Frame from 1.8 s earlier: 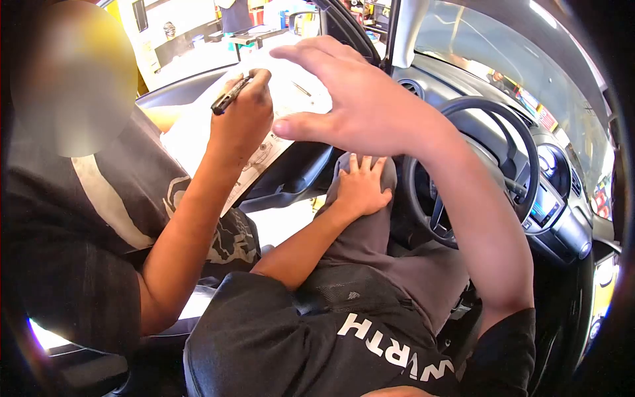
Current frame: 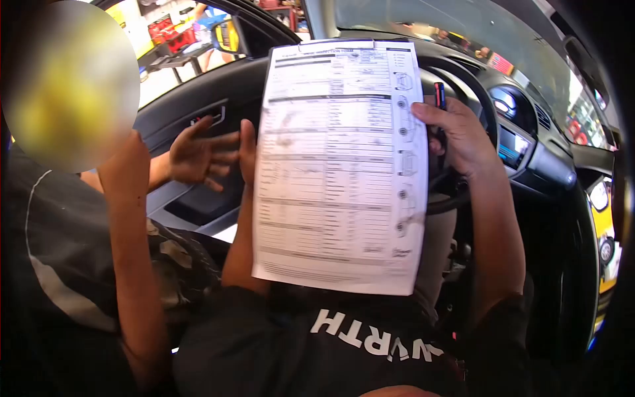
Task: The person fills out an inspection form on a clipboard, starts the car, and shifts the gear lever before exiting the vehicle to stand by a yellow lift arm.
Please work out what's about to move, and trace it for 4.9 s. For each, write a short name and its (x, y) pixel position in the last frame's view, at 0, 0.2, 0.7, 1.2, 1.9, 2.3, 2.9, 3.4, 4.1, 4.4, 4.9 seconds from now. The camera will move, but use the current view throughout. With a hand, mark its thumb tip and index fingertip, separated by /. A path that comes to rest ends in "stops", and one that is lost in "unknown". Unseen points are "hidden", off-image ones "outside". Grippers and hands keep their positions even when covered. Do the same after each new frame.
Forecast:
clipboard with inspection form: (339, 167) (387, 171) (409, 183) (404, 191) (416, 186) (413, 195) (404, 191) (413, 192) (408, 192) stops
black pen: (440, 101) (473, 116) (507, 140) (459, 146) (475, 140) (507, 157) (498, 163) (479, 184) (478, 196) (471, 198) (468, 201)
left hand: (198, 124)/(253, 112) (298, 120)/(352, 121) (353, 143)/(386, 140) (362, 189)/(389, 174) (379, 194)/(402, 166) (370, 193)/(397, 177) (366, 182)/(390, 168) (386, 191)/(407, 179) (383, 201)/(404, 187) stops
right hand: (412, 105)/(411, 114) (454, 124)/(453, 131) (560, 127)/(499, 118) (415, 138)/(408, 128) (432, 143)/(439, 142) (460, 150)/(479, 154) (440, 164)/(455, 159) (430, 179)/(442, 185) (429, 185)/(436, 194) (426, 188)/(435, 198) (423, 188)/(433, 199)

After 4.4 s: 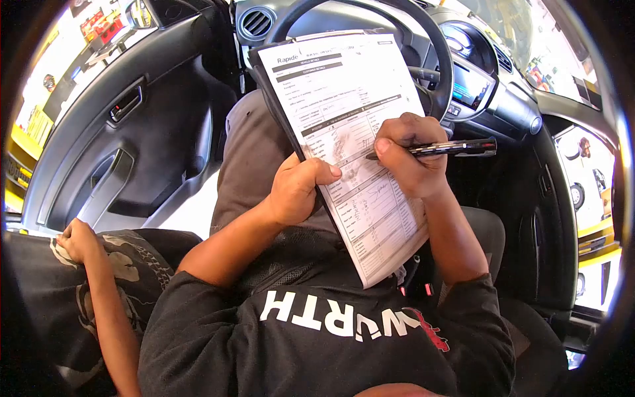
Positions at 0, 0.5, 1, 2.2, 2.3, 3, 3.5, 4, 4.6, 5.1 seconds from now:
clipboard with inspection form: (355, 153) (351, 150) (353, 151) (353, 151) (355, 149) (354, 149) (354, 149) (350, 149) (363, 140) (361, 144)
black pen: (433, 150) (429, 152) (428, 150) (439, 148) (442, 152) (435, 151) (435, 147) (429, 144) (462, 95) (456, 101)
left hand: (328, 172)/(352, 152) (324, 172)/(351, 149) (327, 172)/(353, 148) (325, 169)/(349, 150) (325, 171)/(348, 153) (326, 173)/(348, 152) (323, 172)/(349, 148) (321, 170)/(344, 147) (298, 158)/(333, 125) (305, 141)/(331, 117)
right hand: (377, 143)/(390, 156) (372, 144)/(388, 157) (376, 141)/(389, 155) (385, 138)/(400, 152) (390, 139)/(405, 154) (384, 140)/(398, 153) (383, 139)/(397, 153) (383, 134)/(394, 148) (437, 70)/(437, 59) (427, 78)/(427, 65)

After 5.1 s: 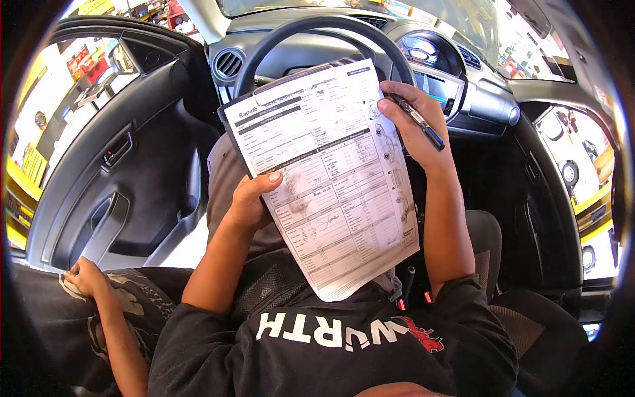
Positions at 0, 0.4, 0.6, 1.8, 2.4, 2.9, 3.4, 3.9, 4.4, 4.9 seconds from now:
clipboard with inspection form: (329, 175) (345, 162) (345, 162) (339, 171) (338, 176) (337, 175) (336, 175) (336, 168) (333, 168) (331, 171)
black pen: (417, 117) (434, 102) (432, 100) (400, 163) (396, 165) (394, 163) (395, 162) (390, 160) (378, 177) (373, 179)
left hand: (277, 179)/(301, 153) (295, 216)/(318, 173) (301, 215)/(325, 178) (329, 213)/(343, 184) (329, 215)/(342, 188) (330, 215)/(343, 186) (331, 214)/(342, 188) (329, 209)/(341, 184) (333, 209)/(345, 189) (332, 210)/(344, 183)
right hand: (384, 101)/(384, 88) (402, 85)/(403, 73) (400, 83)/(400, 71) (348, 161)/(361, 171) (349, 161)/(365, 173) (348, 159)/(362, 171) (348, 160)/(360, 172) (339, 164)/(361, 169) (323, 175)/(340, 187) (322, 174)/(336, 185)

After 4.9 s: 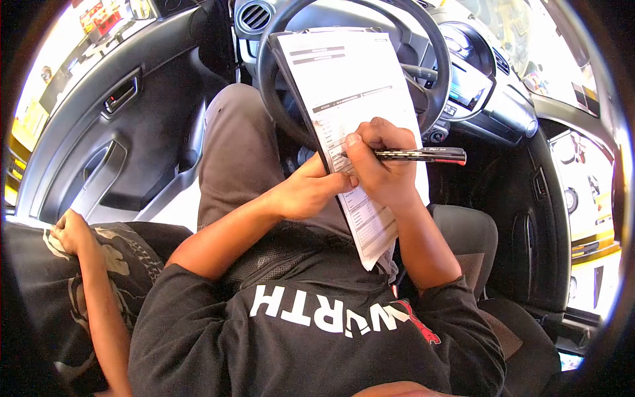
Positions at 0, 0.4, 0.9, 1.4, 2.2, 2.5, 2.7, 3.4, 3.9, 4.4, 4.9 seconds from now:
black pen: (405, 155) (419, 148) (413, 148) (454, 138) (425, 132) (427, 129) (420, 129) (422, 136) (419, 134) (418, 132) (423, 126)
left hand: (352, 181)/(367, 154) (351, 182)/(367, 153) (350, 185)/(366, 155) (348, 178)/(363, 146) (340, 179)/(357, 148) (338, 178)/(356, 146) (335, 179)/(353, 145) (338, 180)/(356, 151) stops
right hand: (351, 139)/(365, 154) (366, 131)/(384, 148) (362, 134)/(375, 149) (398, 126)/(412, 130) (379, 128)/(389, 130) (386, 122)/(389, 127) (380, 124)/(385, 129) (378, 130)/(381, 135) (374, 129)/(380, 136) (376, 126)/(380, 133) (381, 123)/(384, 129)

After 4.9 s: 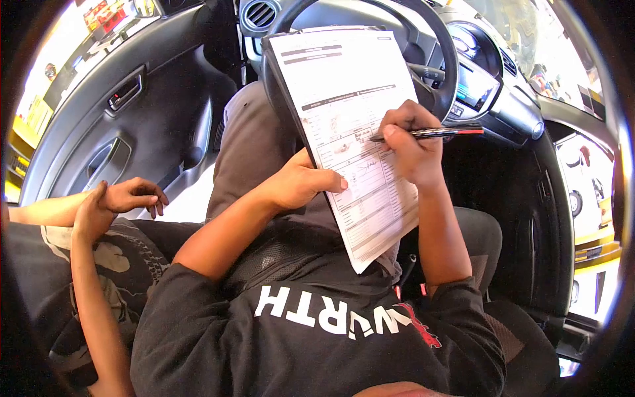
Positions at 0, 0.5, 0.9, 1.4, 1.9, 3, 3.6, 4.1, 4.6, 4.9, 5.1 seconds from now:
clipboard with inspection form: (355, 139) (356, 140) (355, 139) (355, 138) (355, 138) (358, 139) (367, 147) (371, 142) (394, 139) (385, 138) (384, 131)
black pen: (428, 133) (424, 148) (421, 147) (424, 145) (422, 143) (431, 144) (445, 161) (455, 177) (548, 178) (497, 140) (493, 140)
left hand: (342, 186)/(360, 155) (343, 187)/(361, 155) (343, 187)/(363, 157) (342, 188)/(362, 157) (342, 187)/(362, 157) (334, 152)/(356, 137) (301, 120)/(333, 108) (316, 135)/(347, 114) (345, 151)/(369, 110) (343, 178)/(366, 137) (343, 186)/(365, 144)
right hand: (386, 129)/(388, 135) (380, 140)/(384, 147) (376, 139)/(384, 147) (381, 137)/(384, 144) (381, 137)/(386, 144) (389, 128)/(391, 123) (489, 347)/(495, 353) (433, 156)/(420, 140) (553, 161)/(531, 115) (459, 116)/(450, 100) (452, 122)/(459, 130)

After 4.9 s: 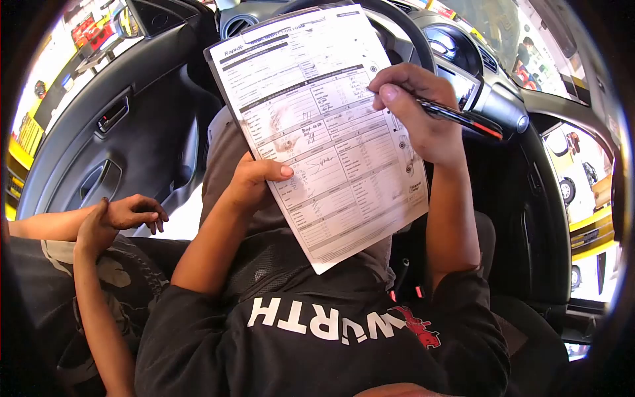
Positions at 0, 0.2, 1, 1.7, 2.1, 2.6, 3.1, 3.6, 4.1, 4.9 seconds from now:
clipboard with inspection form: (325, 133) (322, 125) (319, 130) (315, 127) (316, 126) (314, 126) (312, 125) (310, 123) (307, 120) (312, 121)
black pen: (437, 110) (437, 114) (429, 119) (426, 122) (427, 118) (430, 113) (413, 124) (419, 120) (419, 118) (425, 113)
left hand: (284, 174)/(309, 136) (284, 181)/(308, 142) (282, 185)/(306, 148) (281, 187)/(304, 149) (281, 187)/(302, 152) (278, 184)/(299, 151) (277, 181)/(300, 146) stops
right hand: (386, 93)/(378, 81) (388, 104)/(397, 111) (379, 108)/(384, 116) (381, 106)/(385, 113) (381, 104)/(385, 113) (383, 99)/(387, 107) (376, 104)/(376, 107) (379, 104)/(382, 113) (383, 99)/(384, 107) (392, 97)/(395, 104)

